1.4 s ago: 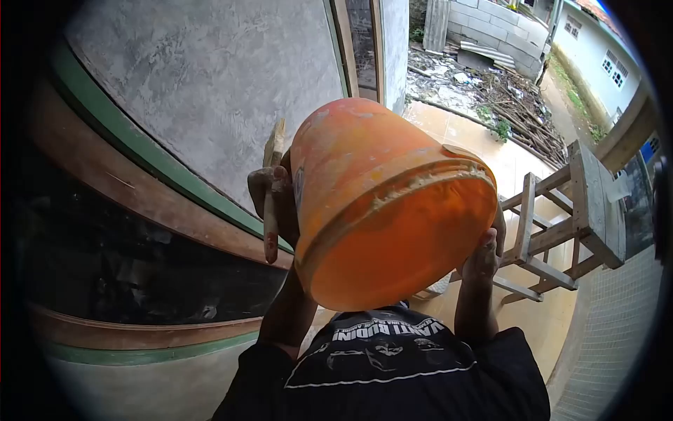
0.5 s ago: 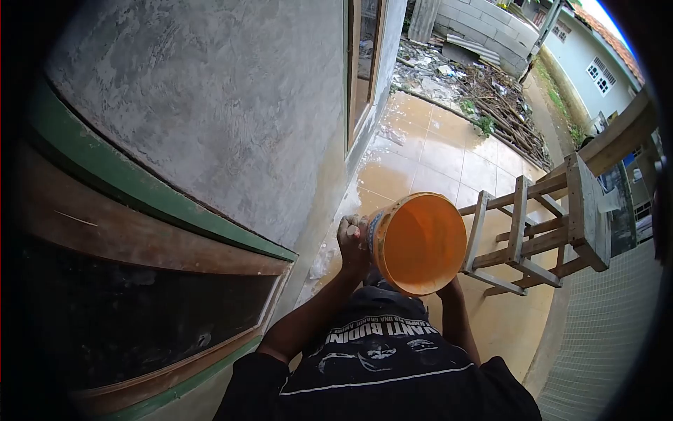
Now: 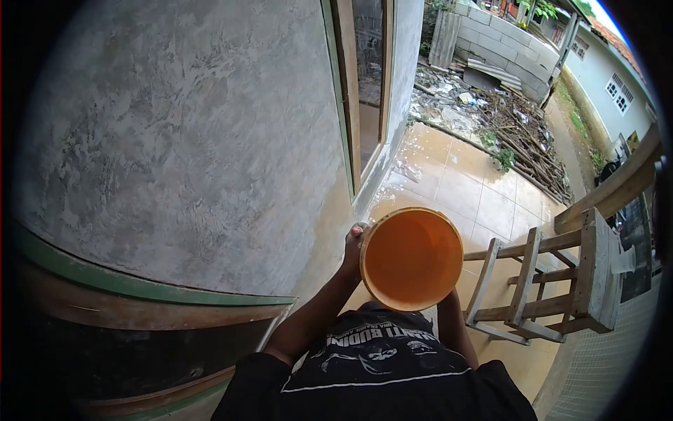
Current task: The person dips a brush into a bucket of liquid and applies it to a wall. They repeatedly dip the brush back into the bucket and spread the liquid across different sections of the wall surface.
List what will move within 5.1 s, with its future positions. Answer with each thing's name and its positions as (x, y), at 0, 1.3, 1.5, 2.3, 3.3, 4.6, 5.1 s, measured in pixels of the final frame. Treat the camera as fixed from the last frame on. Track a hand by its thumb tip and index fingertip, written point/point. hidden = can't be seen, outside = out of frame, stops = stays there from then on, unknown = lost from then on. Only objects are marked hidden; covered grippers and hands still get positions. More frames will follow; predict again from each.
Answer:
orange plastic bucket: (411, 259) (424, 165) (419, 155) hidden (443, 98) (460, 93) (454, 89)
wide wooden paintbrush: (357, 230) (376, 146) (373, 137) (409, 92) (448, 67) (469, 90) (462, 130)
left hand: (374, 227)/(370, 231) (386, 142)/(383, 148) (384, 134)/(382, 143) (409, 83)/(395, 96) (450, 70)/(443, 64) (485, 95)/(475, 100) (475, 149)/(466, 142)

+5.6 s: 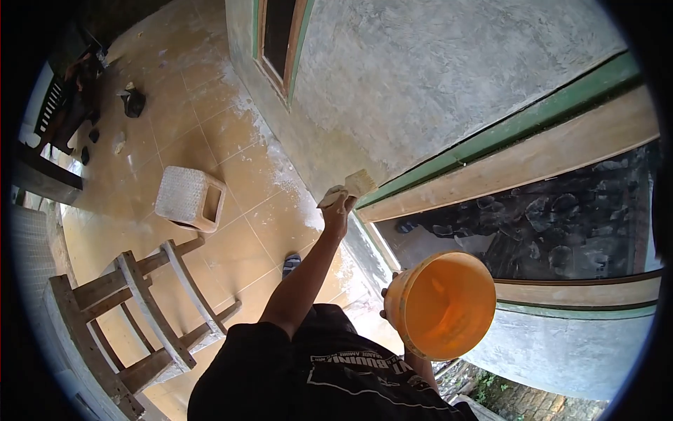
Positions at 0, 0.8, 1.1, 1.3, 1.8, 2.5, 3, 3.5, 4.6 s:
wide wooden paintbrush: (350, 188) (363, 172) (373, 162) (375, 177) (379, 172) (387, 173) (364, 194) (353, 175) (353, 155)
left hand: (347, 193)/(343, 189) (363, 177)/(361, 172) (369, 171)/(367, 166) (374, 180)/(372, 176) (378, 178)/(375, 173) (386, 180)/(384, 176) (366, 199)/(366, 196) (353, 175)/(351, 172) (350, 155)/(349, 152)

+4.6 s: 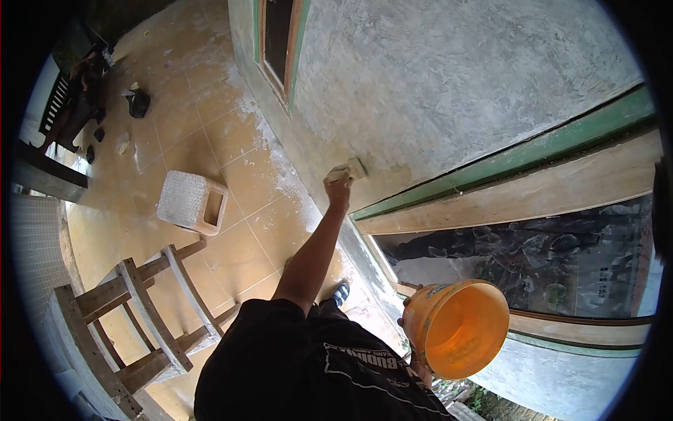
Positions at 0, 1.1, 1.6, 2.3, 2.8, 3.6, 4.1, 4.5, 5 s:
wide wooden paintbrush: (348, 172) (362, 155) (362, 169) (352, 172) (351, 182) (342, 185) (340, 142) (338, 166) (356, 147)
left hand: (345, 172)/(344, 169) (356, 165)/(353, 160) (358, 170)/(356, 166) (349, 171)/(347, 169) (356, 184)/(354, 179) (345, 187)/(345, 185) (344, 151)/(340, 143) (340, 167)/(335, 162) (355, 151)/(351, 144)
right hand: (467, 320)/(440, 301) (460, 299)/(432, 281) (461, 301)/(437, 279) (466, 366)/(445, 345) (471, 348)/(449, 320) (452, 317)/(429, 296) (452, 342)/(431, 320) (440, 318)/(416, 297) (444, 313)/(420, 292)

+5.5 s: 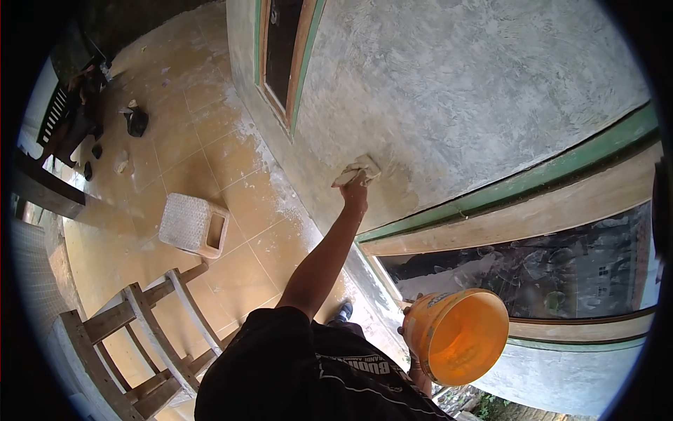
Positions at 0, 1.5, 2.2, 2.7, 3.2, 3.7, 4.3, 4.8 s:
orange plastic bucket: (457, 336) (464, 348) (470, 345) (471, 348) (473, 350) (474, 353) hidden hidden
wide wooden paintbrush: (359, 171) (368, 152) (347, 194) (367, 199) (396, 208) (397, 236) (394, 225) (400, 226)
left hand: (362, 172)/(358, 167) (369, 164)/(364, 157) (359, 194)/(355, 188) (367, 206)/(364, 201) (395, 217)/(393, 213) (397, 240)/(399, 237) (389, 237)/(390, 234) (406, 238)/(406, 233)
right hand: (453, 326)/(430, 306) (461, 336)/(440, 315) (467, 336)/(447, 318) unknown

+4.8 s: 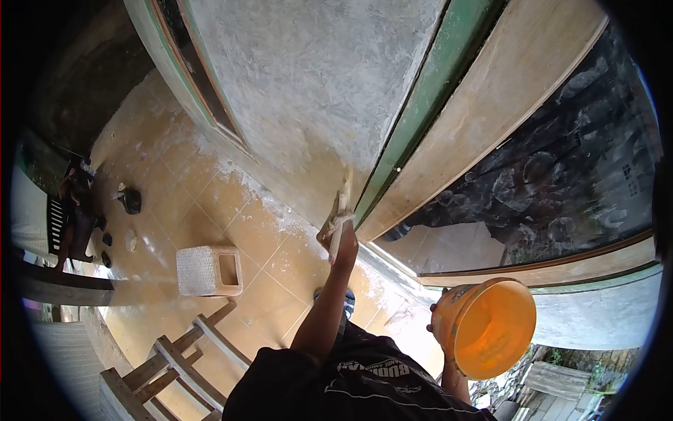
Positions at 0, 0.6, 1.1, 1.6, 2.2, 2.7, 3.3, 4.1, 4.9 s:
wide wooden paintbrush: (342, 207) (337, 208) (349, 200) (349, 193) (314, 200) (319, 222) (336, 192) (330, 217) (315, 201)
left hand: (353, 217)/(353, 211) (348, 214)/(350, 213) (351, 206)/(351, 205) (342, 201)/(342, 198) (337, 204)/(335, 203) (322, 220)/(317, 218) (325, 206)/(324, 200) (331, 222)/(332, 217) (309, 202)/(308, 197)

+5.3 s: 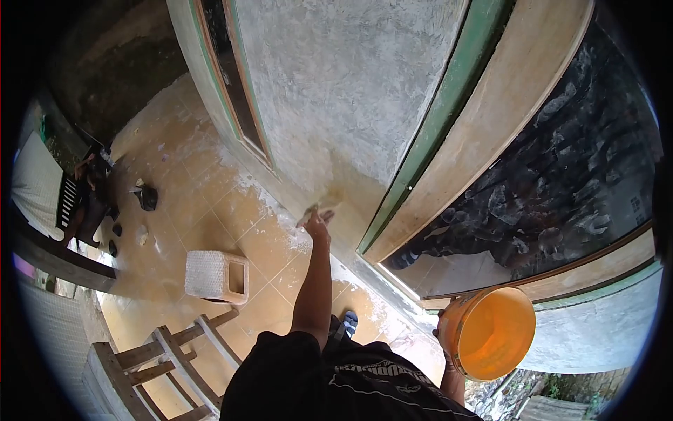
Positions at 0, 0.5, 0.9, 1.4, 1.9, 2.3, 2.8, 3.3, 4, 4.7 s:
orange plastic bucket: (488, 333) (477, 326) (431, 328) (419, 343) (408, 351) (426, 348) (410, 347) (450, 348) (457, 354) (459, 351)
wide wooden paintbrush: (321, 209) (344, 191) (468, 330) (456, 324) (456, 343) (368, 321) (305, 254) (345, 204) (345, 212) (355, 210)
left hand: (312, 206)/(312, 204) (326, 180)/(329, 180) (466, 334)/(477, 323) (457, 336)/(460, 314) (457, 351)/(463, 337) (331, 289)/(336, 291) (275, 250)/(288, 249) (341, 211)/(347, 207) (346, 217)/(350, 215) (352, 213)/(358, 211)
right hand: (481, 324)/(462, 300) (485, 328)/(473, 307) (466, 317)/(450, 297) (462, 324)/(444, 308) (455, 329)/(439, 319) (450, 343)/(431, 327) (420, 356)/(399, 333) (443, 349)/(432, 324) (456, 354)/(437, 330) (455, 353)/(437, 331)

